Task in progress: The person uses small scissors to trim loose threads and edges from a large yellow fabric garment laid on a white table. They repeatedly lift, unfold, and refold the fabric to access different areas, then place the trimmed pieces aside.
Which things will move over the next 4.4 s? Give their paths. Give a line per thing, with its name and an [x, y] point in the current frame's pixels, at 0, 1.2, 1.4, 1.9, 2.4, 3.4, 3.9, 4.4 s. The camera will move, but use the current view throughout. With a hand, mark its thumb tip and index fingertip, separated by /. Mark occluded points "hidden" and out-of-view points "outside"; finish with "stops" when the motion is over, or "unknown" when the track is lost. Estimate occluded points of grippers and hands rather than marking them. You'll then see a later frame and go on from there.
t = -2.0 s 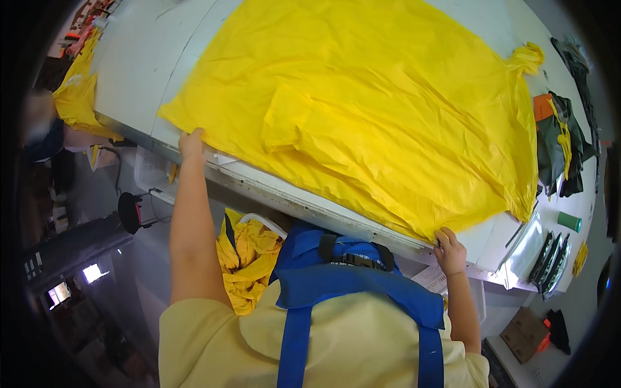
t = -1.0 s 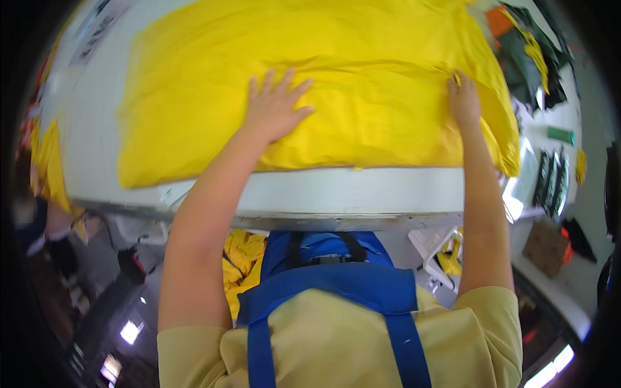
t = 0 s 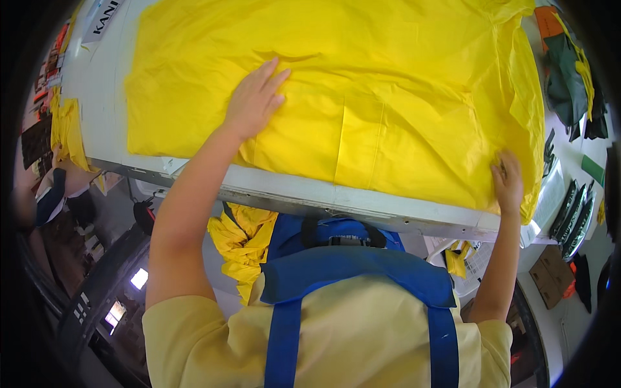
large yellow raincoat: [335, 102] [372, 60] [364, 79] [372, 79] [393, 81] [288, 77] [279, 70] [294, 74]
left hand: [282, 99]/[284, 72] [389, 91]/[397, 65] [385, 123]/[393, 81] [344, 9]/[337, 10] [471, 2]/outside [201, 58]/[202, 58] outside/[190, 2] [262, 77]/[251, 69]
right hand: [501, 166]/[505, 156] [406, 97]/[387, 85] [507, 115]/[500, 97] [505, 146]/[511, 124] [512, 161]/[510, 155] [448, 20]/[461, 6] [452, 23]/[464, 8] [454, 22]/[467, 9]

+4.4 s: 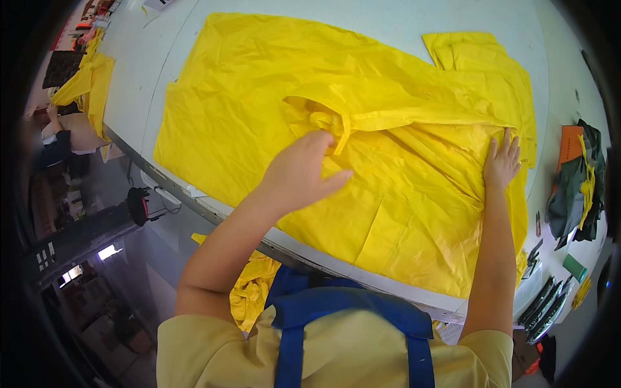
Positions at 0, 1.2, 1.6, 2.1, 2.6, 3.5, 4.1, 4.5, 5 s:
large yellow raincoat: [354, 155] [362, 148] [363, 144] [350, 143] [334, 162] [396, 228] [320, 200] [284, 176] [290, 177]
left hand: [341, 163]/[333, 149] [334, 57]/[321, 54] [294, 25]/[296, 38] [322, 35]/[327, 13] [293, 53]/[306, 38] [284, 188]/[275, 159] [298, 191]/[288, 161] [181, 157]/[179, 159] [176, 173]/[176, 168]

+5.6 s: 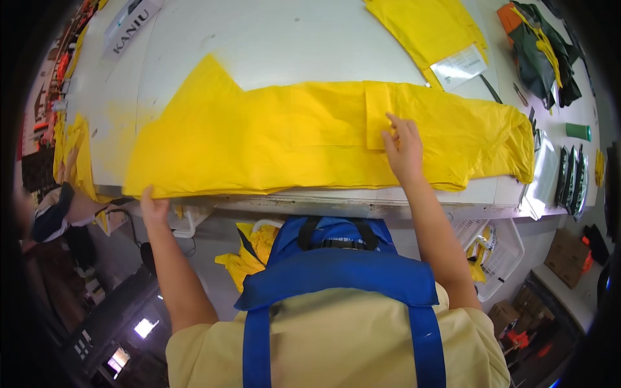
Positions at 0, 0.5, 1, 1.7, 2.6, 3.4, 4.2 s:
large yellow raincoat: [325, 136] [338, 136] [378, 142] [389, 132] [379, 128] stops
small pink thread scissors: [520, 94] [520, 94] [520, 94] hidden [413, 102] [465, 77] [466, 83]
left hand: [150, 184]/[150, 178] [305, 131]/[292, 93] [392, 115]/[394, 112] [381, 116]/[383, 114] [379, 108]/[375, 108] [375, 127]/[378, 120] [380, 138]/[379, 127]
right hand: [379, 138]/[385, 120] [394, 133]/[396, 133] [426, 106]/[427, 101] [523, 97]/[525, 95] [419, 110]/[421, 99] [465, 78]/[473, 69] [396, 149]/[410, 131]

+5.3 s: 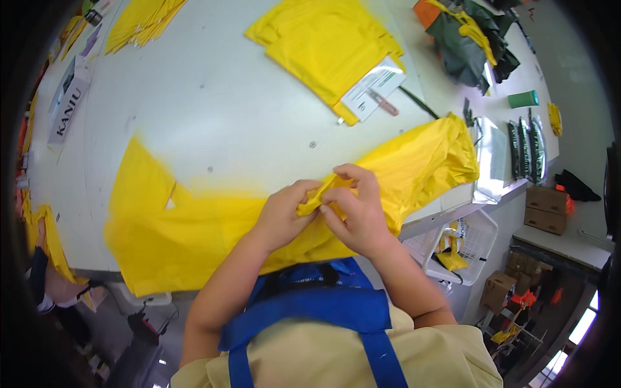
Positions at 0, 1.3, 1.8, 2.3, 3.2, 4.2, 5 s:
large yellow raincoat: [306, 209] [332, 197] [335, 189] [334, 188] [266, 228] [259, 220] [266, 226]
small yellow fabric strip: hidden hidden hidden outside [326, 188] [334, 186] [321, 203]
left hand: [322, 211]/[319, 187] [321, 198]/[308, 206] [318, 198]/[311, 200] [319, 190]/[308, 195] [327, 195]/[305, 163] [296, 232]/[285, 242] [340, 212]/[318, 154]
right hand: [333, 200]/[333, 193] [433, 9]/[430, 12] [428, 20]/[428, 20] outside [329, 192]/[315, 170] [333, 183]/[334, 174] [337, 201]/[320, 199]

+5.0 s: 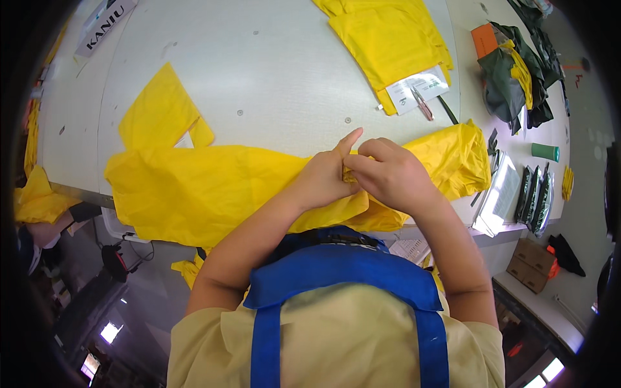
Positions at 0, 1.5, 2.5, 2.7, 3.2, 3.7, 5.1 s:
large yellow raincoat: [286, 179] [278, 175] [269, 169] [260, 167] [295, 151] [531, 186] [592, 127]
small yellow fabric strip: [347, 173] [349, 176] hidden hidden hidden hidden [568, 268]
left hand: [360, 188]/[355, 127] [338, 180]/[340, 175] [254, 235]/[253, 203] [247, 223]/[247, 203] [75, 262]/[50, 254] [550, 245]/[535, 121] [412, 166]/[404, 153]
right hand: [364, 175]/[350, 167] [352, 182]/[356, 160] [388, 176]/[382, 136] [386, 165]/[389, 150] [532, 159]/[548, 119] [498, 225]/[512, 158] unknown

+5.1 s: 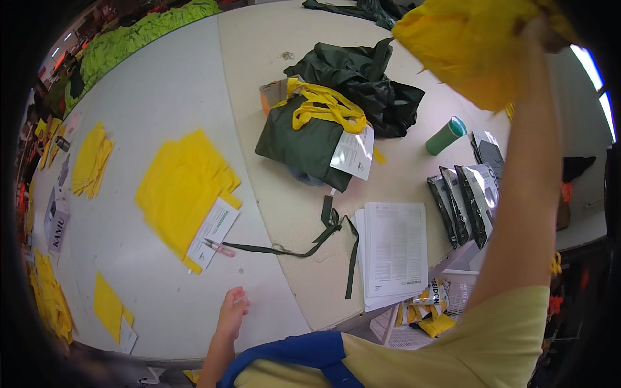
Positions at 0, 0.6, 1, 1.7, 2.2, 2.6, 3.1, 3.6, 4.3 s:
large yellow raincoat: [466, 48] [444, 90] [425, 92] [425, 92] [425, 92] [422, 79] [428, 78] [445, 23] [318, 220]
small yellow fabric strip: [555, 262] [480, 265] [387, 285] [272, 286] hidden hidden hidden hidden hidden
left hand: [245, 301]/[242, 289] [448, 282]/[473, 236] [371, 288]/[381, 280] [255, 290]/[250, 285] [266, 287]/[262, 278] [257, 297]/[257, 294] [258, 303]/[257, 300] [262, 294]/[261, 290] [212, 276]/[234, 266]

